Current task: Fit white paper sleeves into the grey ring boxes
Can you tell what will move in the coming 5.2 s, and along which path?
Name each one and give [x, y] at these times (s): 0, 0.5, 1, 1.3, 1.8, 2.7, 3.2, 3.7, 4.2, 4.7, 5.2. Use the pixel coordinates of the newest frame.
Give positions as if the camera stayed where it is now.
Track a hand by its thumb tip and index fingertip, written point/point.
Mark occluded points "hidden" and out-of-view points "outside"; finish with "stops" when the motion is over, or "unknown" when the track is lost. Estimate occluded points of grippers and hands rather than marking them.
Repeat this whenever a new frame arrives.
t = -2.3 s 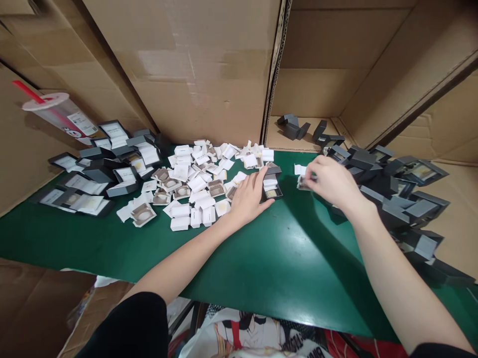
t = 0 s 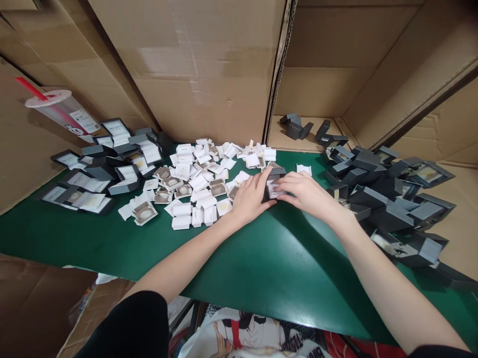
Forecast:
left hand: [274, 201]/[272, 168] [273, 200]/[272, 167] [264, 195]/[269, 184] [267, 192]/[269, 189] [266, 191]/[270, 188] [267, 191]/[270, 188] [270, 190]/[272, 193] [270, 198]/[275, 193] [264, 200]/[275, 192] [267, 201]/[272, 191] [266, 201]/[270, 194]
right hand: [277, 195]/[274, 195] [279, 190]/[272, 192] [277, 187]/[272, 189] [276, 187]/[274, 187] [277, 188]/[272, 187] [276, 188]/[276, 192] [281, 191]/[276, 194] [282, 193]/[276, 196] [297, 178]/[292, 170] [289, 181]/[288, 174] [288, 181]/[285, 176]

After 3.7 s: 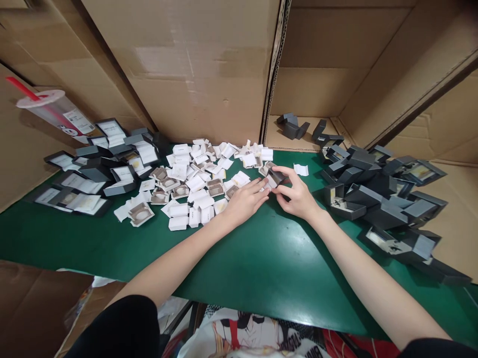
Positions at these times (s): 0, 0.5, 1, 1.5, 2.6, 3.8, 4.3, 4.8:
left hand: [267, 198]/[272, 192] [261, 200]/[272, 192] [264, 200]/[269, 191] [263, 201]/[267, 193] [231, 184]/[234, 177] [228, 188]/[235, 178] [233, 183]/[236, 180] [234, 188]/[246, 174]
right hand: [279, 192]/[273, 196] [294, 178]/[289, 170] [286, 180]/[285, 174] [285, 181]/[282, 176] unknown

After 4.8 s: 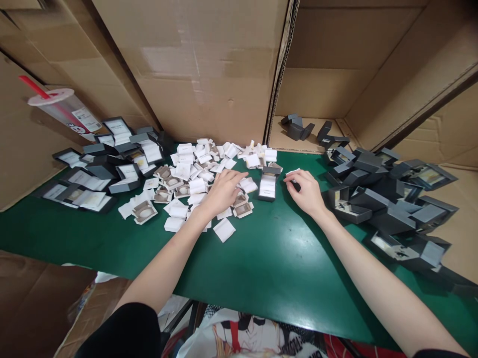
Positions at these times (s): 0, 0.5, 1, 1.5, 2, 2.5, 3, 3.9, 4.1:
grey ring box: [269, 183] [269, 183] [269, 183] [269, 183] [269, 184] [269, 185] [266, 187] [271, 191] [272, 192]
white paper sleeve: [248, 185] [246, 184] [244, 180] [265, 194] [286, 178] [281, 181] [277, 183] [280, 182] [281, 180]
left hand: [237, 188]/[250, 174] [237, 188]/[247, 166] [252, 183]/[246, 159] [263, 199]/[274, 181] [262, 201]/[267, 195] [262, 201]/[268, 197] [259, 204]/[265, 198] [265, 206]/[261, 189] [267, 207]/[263, 185]
right hand: [289, 183]/[284, 183] [288, 183]/[283, 183] [278, 197]/[272, 191] [269, 203]/[267, 201] [291, 179]/[291, 171] [285, 182]/[286, 181] [281, 183]/[286, 177] [285, 179]/[287, 177] [286, 181]/[288, 168]

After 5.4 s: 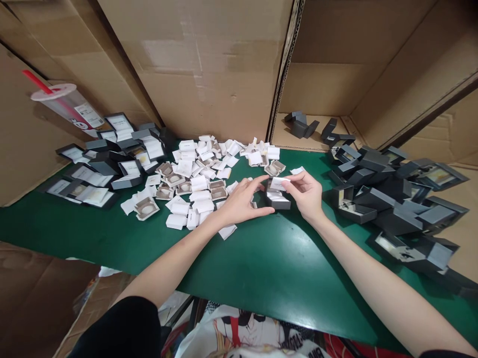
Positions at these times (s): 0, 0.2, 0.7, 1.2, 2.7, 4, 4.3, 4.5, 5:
grey ring box: [278, 196] [278, 196] [278, 198] [280, 199] [273, 210] [262, 197] [196, 157] [146, 145] hidden
white ring insert tray: [279, 198] [279, 199] [279, 201] [281, 202] [275, 217] [260, 208] hidden hidden hidden
white paper sleeve: [279, 184] [275, 186] [275, 187] [276, 187] [271, 200] [263, 192] hidden hidden hidden
left hand: [275, 211]/[271, 177] [275, 212]/[272, 178] [275, 215]/[273, 180] [276, 217]/[274, 180] [263, 202]/[267, 192] [254, 188]/[260, 182] [188, 150]/[183, 155] [137, 146]/[128, 150] unknown
right hand: [283, 182]/[287, 183] [279, 184]/[281, 186] [281, 183]/[284, 186] [277, 185]/[279, 177] [271, 202]/[267, 189] [275, 198]/[272, 182] [273, 194]/[269, 188] [271, 195]/[268, 193] [270, 196]/[267, 197]

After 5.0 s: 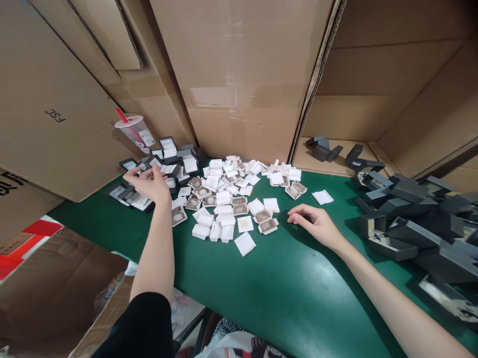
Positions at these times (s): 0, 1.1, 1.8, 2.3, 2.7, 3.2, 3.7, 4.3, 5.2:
right hand: [292, 215]/[289, 217] [291, 216]/[288, 220] [291, 217]/[288, 220] [290, 216]/[288, 219] [290, 216]/[288, 219] [290, 217]/[288, 219] [292, 220]/[288, 221] [303, 213]/[300, 212] [313, 203]/[312, 202]

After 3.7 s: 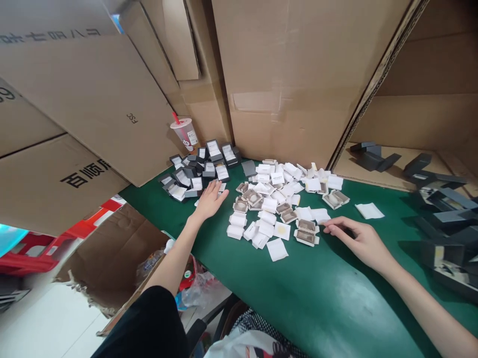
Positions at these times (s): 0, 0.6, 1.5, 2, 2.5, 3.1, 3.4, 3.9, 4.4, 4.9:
white paper sleeve: [277, 250] [277, 250] [277, 250] [317, 261] [350, 316] [325, 247] [327, 247] [370, 225] [347, 246] [354, 241]
grey ring box: hidden hidden hidden hidden [441, 245] [353, 218] [351, 217] [351, 217] [347, 226] [358, 241]
left hand: [227, 192]/[222, 184] [240, 212]/[242, 199] [262, 203]/[273, 195] [303, 253]/[334, 262] [353, 310]/[342, 312] [324, 245]/[320, 252] [329, 248]/[326, 252] [329, 251]/[350, 247] [327, 250]/[342, 251] [331, 260]/[352, 264]
right hand: [329, 227]/[324, 228] [344, 222]/[340, 220] [358, 212]/[355, 211] [371, 212]/[366, 208] [414, 240]/[415, 246] [360, 242]/[353, 235] [343, 251]/[342, 238] [385, 230]/[378, 230] [357, 245]/[349, 238] [376, 249]/[354, 244]

